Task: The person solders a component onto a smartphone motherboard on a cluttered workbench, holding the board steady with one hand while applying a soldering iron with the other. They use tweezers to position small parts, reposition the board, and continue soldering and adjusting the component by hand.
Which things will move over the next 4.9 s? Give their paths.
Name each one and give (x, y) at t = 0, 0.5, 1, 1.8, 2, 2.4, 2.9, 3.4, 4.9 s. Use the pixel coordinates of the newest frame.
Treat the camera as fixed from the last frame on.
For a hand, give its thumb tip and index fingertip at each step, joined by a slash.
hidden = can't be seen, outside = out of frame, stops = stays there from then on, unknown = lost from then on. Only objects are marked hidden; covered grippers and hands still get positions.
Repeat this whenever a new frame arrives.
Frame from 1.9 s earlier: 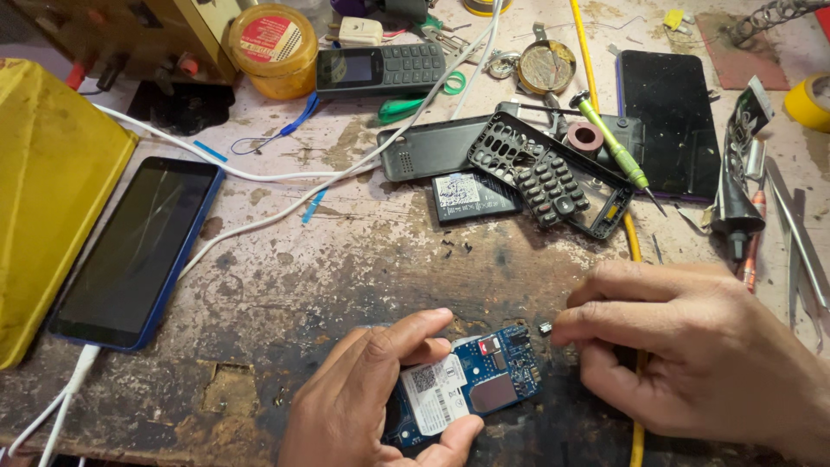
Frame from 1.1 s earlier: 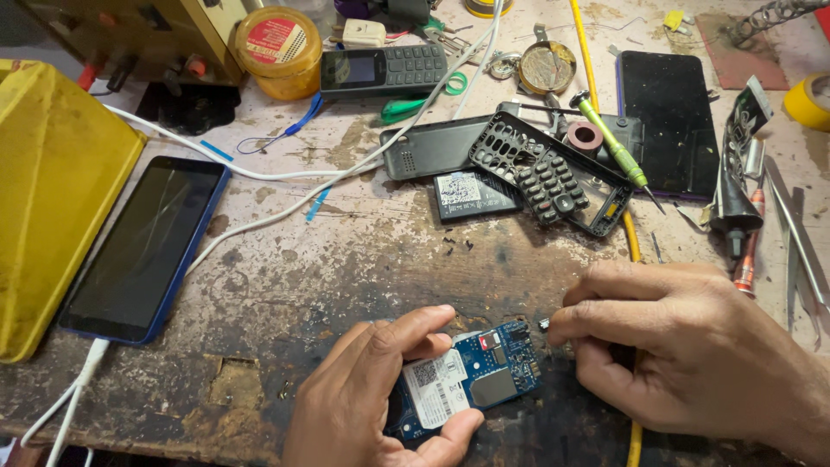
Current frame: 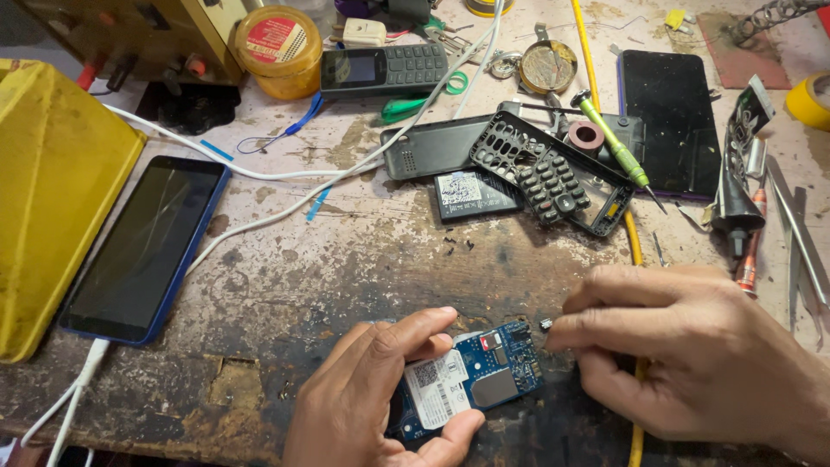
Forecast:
left hand: (467, 418)/(440, 310) (466, 418)/(428, 300) (467, 420)/(425, 303) (465, 419)/(428, 306) (464, 420)/(428, 307) (465, 422)/(429, 308) (465, 420)/(429, 308) (464, 416)/(431, 307) (464, 416)/(418, 302)
right hand: (587, 358)/(556, 339) (587, 376)/(545, 351) (592, 363)/(552, 348) (599, 356)/(564, 339) (596, 356)/(560, 338) (604, 336)/(575, 320) (703, 152)/(691, 134) (717, 189)/(713, 180) (735, 383)/(738, 392)

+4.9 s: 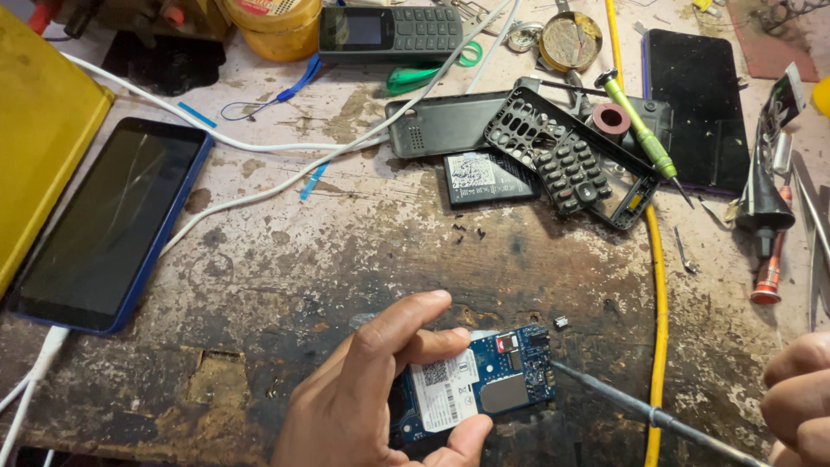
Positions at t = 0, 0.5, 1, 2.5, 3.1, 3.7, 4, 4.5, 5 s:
blue phone circuit board: (475, 383) (475, 383) (475, 382) (473, 380) (516, 402) stops
yellow-handled soldering iron: (687, 431) (702, 424) (702, 425) (791, 190) outside outside outside outside outside
black phone mid-frame housing: (597, 106) (597, 106) (597, 106) (597, 106) (597, 106) (631, 114) (615, 96) (579, 94) (579, 94)
left hand: (476, 423)/(428, 297) (477, 423)/(428, 294) (476, 421)/(428, 296) (471, 422)/(458, 321) (679, 136)/(607, 109) (647, 89)/(616, 95) (643, 1)/outside (542, 208)/(545, 174) (487, 364)/(472, 350)
right hand: (742, 385)/(744, 394) (759, 405)/(773, 412) (784, 427)/(805, 425) outside/(824, 255) outside outside outside outside outside

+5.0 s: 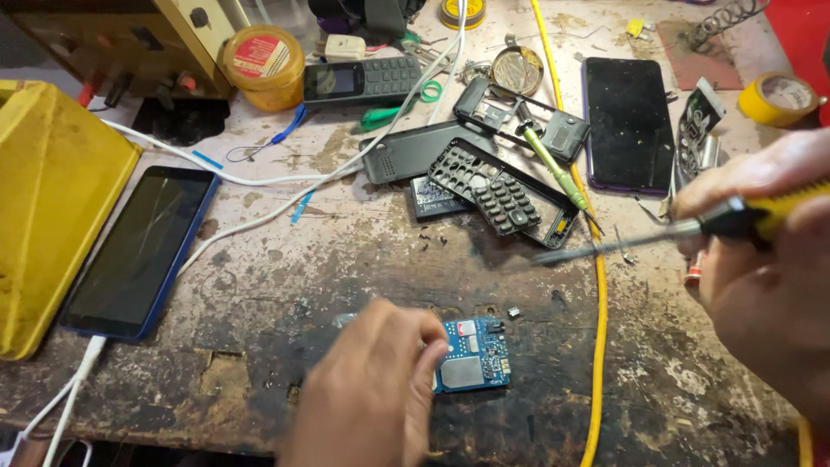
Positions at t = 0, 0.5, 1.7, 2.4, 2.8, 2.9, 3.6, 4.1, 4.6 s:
blue phone circuit board: (454, 355) (438, 338) (438, 346) (436, 345) (437, 343) (437, 343) (463, 348) stops
yellow-handled soldering iron: (739, 218) (709, 273) (680, 300) (676, 300) (686, 305) (684, 307) (676, 327) (681, 368) (692, 394)
left hand: (436, 343)/(424, 332) (450, 404)/(463, 363) (488, 378)/(479, 373) (491, 375)/(477, 374) (484, 370)/(480, 364) (484, 375)/(477, 368) (467, 402)/(452, 325) (471, 400)/(460, 321) (474, 399)/(462, 318)
right hand: (721, 208)/(738, 197) (772, 252)/(708, 248) (711, 275)/(687, 266) (725, 283)/(693, 266) (675, 268)/(715, 305) (686, 268)/(718, 310) (683, 309)/(711, 288) (682, 357)/(724, 357) (736, 387)/(787, 365)

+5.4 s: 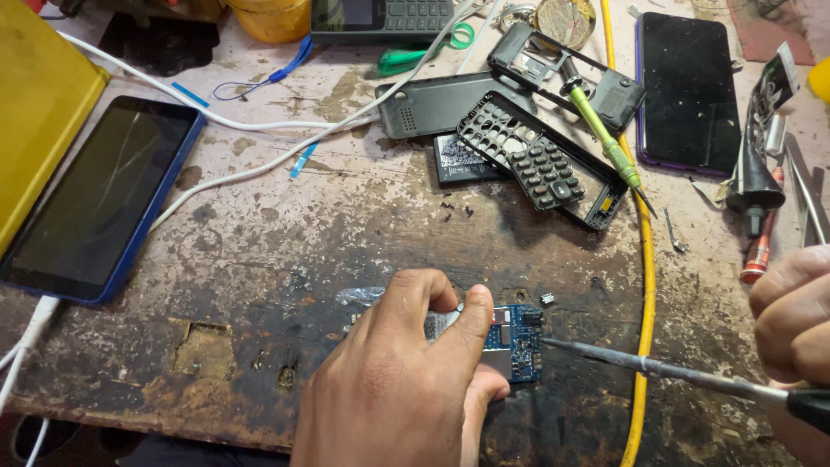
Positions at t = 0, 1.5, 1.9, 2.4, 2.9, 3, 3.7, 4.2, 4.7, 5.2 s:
right hand: (786, 377)/outside (783, 363)/outside (787, 356)/outside (764, 353)/outside (787, 360)/outside (790, 362)/outside (789, 368)/(829, 355) (782, 369)/(829, 348) (781, 365)/(828, 349) (786, 374)/(824, 356)

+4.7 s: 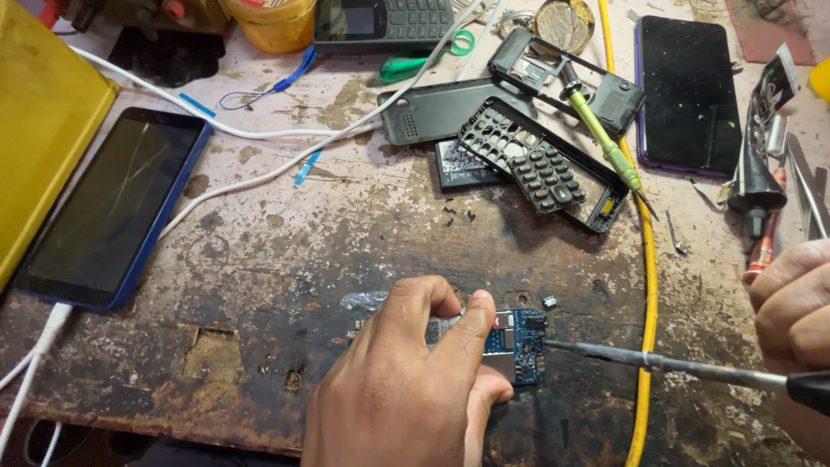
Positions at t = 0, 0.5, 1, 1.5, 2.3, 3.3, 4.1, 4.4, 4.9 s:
yellow-handled soldering iron: (720, 372) (721, 375) (719, 375) (717, 374) (715, 347) (717, 350) stops
right hand: (787, 366)/outside (792, 375)/outside (803, 374)/outside (816, 372)/outside (766, 303)/(818, 348) (769, 333)/(805, 345) (776, 324)/(815, 349) (775, 317)/(828, 347) (784, 317)/(827, 332)

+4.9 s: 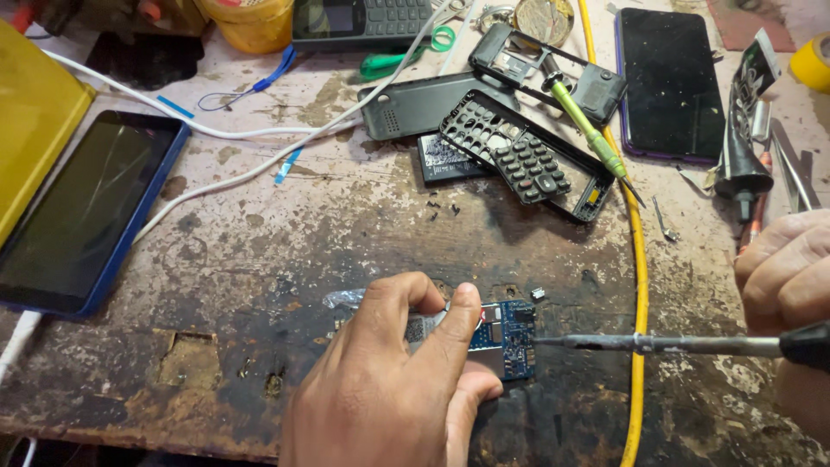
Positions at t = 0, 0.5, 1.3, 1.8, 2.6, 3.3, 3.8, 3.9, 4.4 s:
blue phone circuit board: (485, 340) (482, 335) (441, 332) stops
yellow-handled soldering iron: (713, 345) (714, 341) (715, 334) (716, 333) (716, 335) (716, 336) (714, 332) stops
left hand: (491, 397)/(473, 300) (487, 396)/(465, 300) (493, 377)/(471, 286) (494, 382)/(472, 287) stops
right hand: (779, 305)/(823, 319) (770, 311)/(816, 325) (761, 322)/(810, 324) (784, 320)/(815, 310) (792, 331)/(827, 315) (769, 318)/(824, 318) (772, 271)/(826, 321) (767, 296)/(827, 317) (786, 265)/(826, 321)

